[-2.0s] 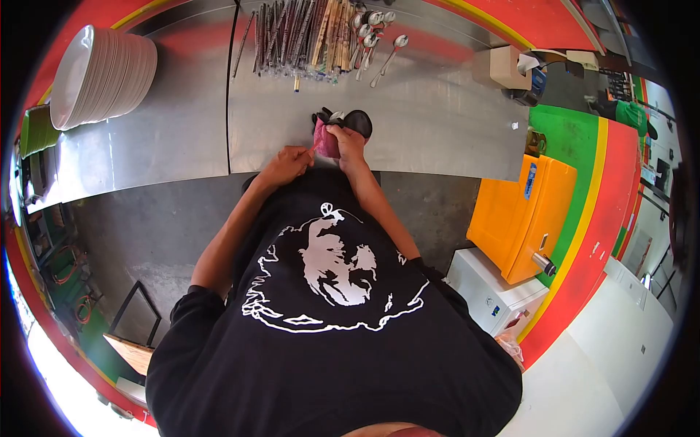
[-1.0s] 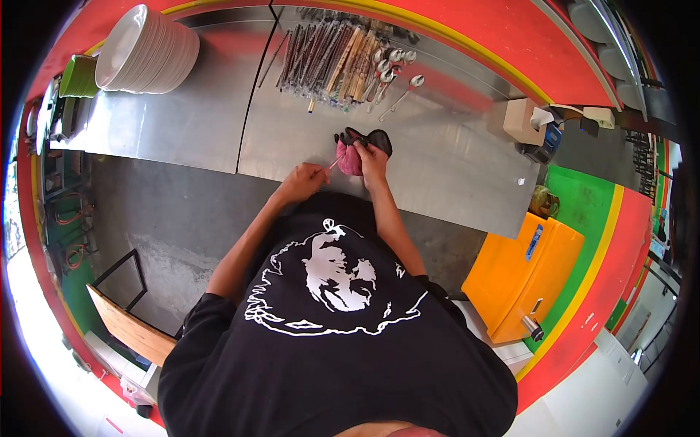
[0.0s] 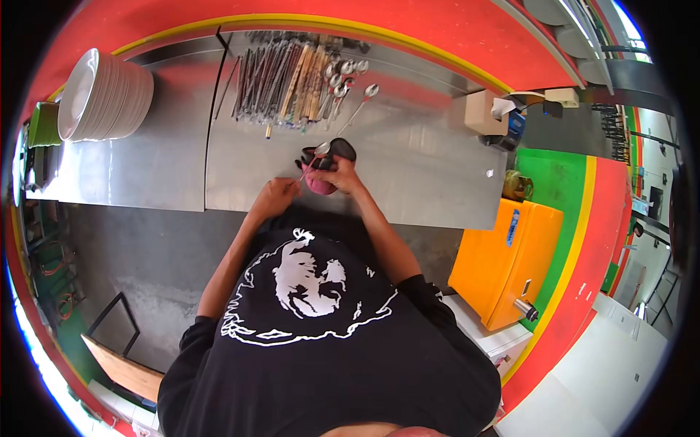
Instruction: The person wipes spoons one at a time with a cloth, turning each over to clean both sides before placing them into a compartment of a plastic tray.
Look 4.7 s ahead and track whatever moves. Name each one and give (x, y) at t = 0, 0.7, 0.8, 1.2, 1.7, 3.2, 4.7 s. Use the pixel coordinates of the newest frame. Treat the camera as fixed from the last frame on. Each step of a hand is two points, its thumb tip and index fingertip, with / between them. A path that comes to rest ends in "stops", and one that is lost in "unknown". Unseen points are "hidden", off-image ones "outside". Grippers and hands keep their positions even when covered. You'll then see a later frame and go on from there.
pink and black cloth: (324, 169) (330, 156) (330, 157) (333, 162) (332, 163) (338, 160) (345, 160)
long metal spoon: (306, 172) (309, 167) (311, 169) (313, 175) (314, 174) (311, 157) (320, 173)
right hand: (312, 174)/(314, 160) (325, 161)/(337, 145) (324, 161)/(337, 144) (326, 163)/(335, 150) (329, 156)/(334, 150) (339, 148)/(339, 147) (346, 166)/(346, 151)

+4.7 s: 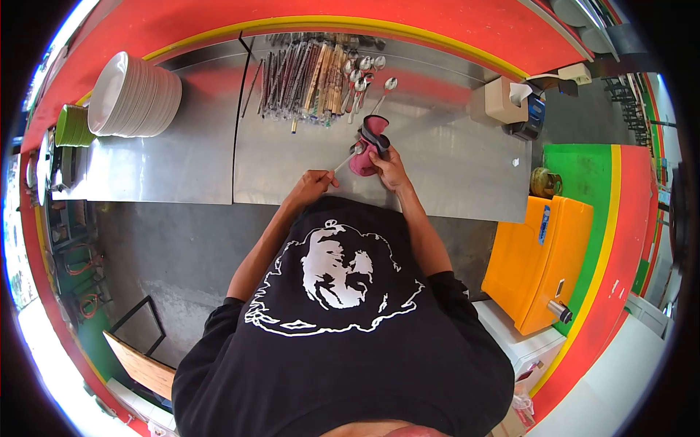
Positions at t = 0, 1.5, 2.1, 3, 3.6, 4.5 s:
pink and black cloth: (369, 147) (372, 154) (385, 151) (380, 141) (374, 150) (369, 170)
long metal spoon: (345, 162) (349, 169) (357, 160) (366, 149) (365, 127) (344, 148)
left hand: (332, 172)/(333, 186) (340, 175)/(332, 189) (344, 170)/(337, 185) (359, 158)/(358, 174) (348, 134)/(347, 139) (340, 130)/(344, 135)
right hand: (370, 153)/(369, 139) (368, 150)/(369, 146) (386, 138)/(384, 135) (380, 126)/(370, 133) (369, 145)/(365, 152) (364, 174)/(361, 176)

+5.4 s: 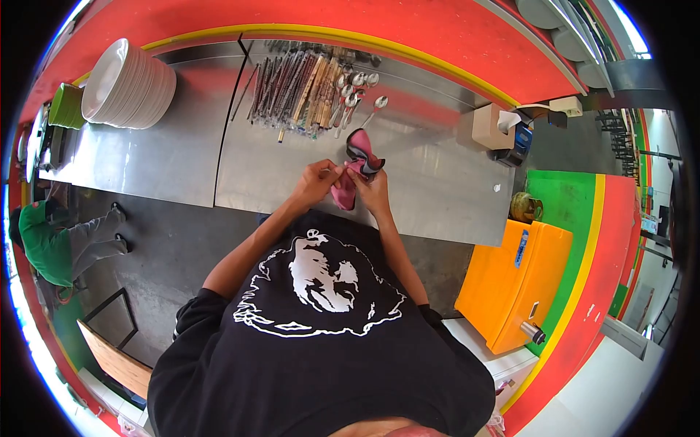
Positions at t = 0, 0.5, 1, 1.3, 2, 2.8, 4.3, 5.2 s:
left hand: (343, 170)/(341, 175) (340, 175)/(339, 177) (338, 170)/(338, 181) (344, 177)/(343, 188) (335, 173)/(336, 178) (336, 179)/(336, 182) (332, 178)/(330, 189) (339, 170)/(340, 185)
right hand: (352, 170)/(356, 160) (357, 171)/(359, 166) (376, 164)/(367, 152) (360, 169)/(356, 165) (370, 165)/(363, 156) (362, 167)/(359, 165) (355, 165)/(359, 163) (356, 164)/(351, 164)

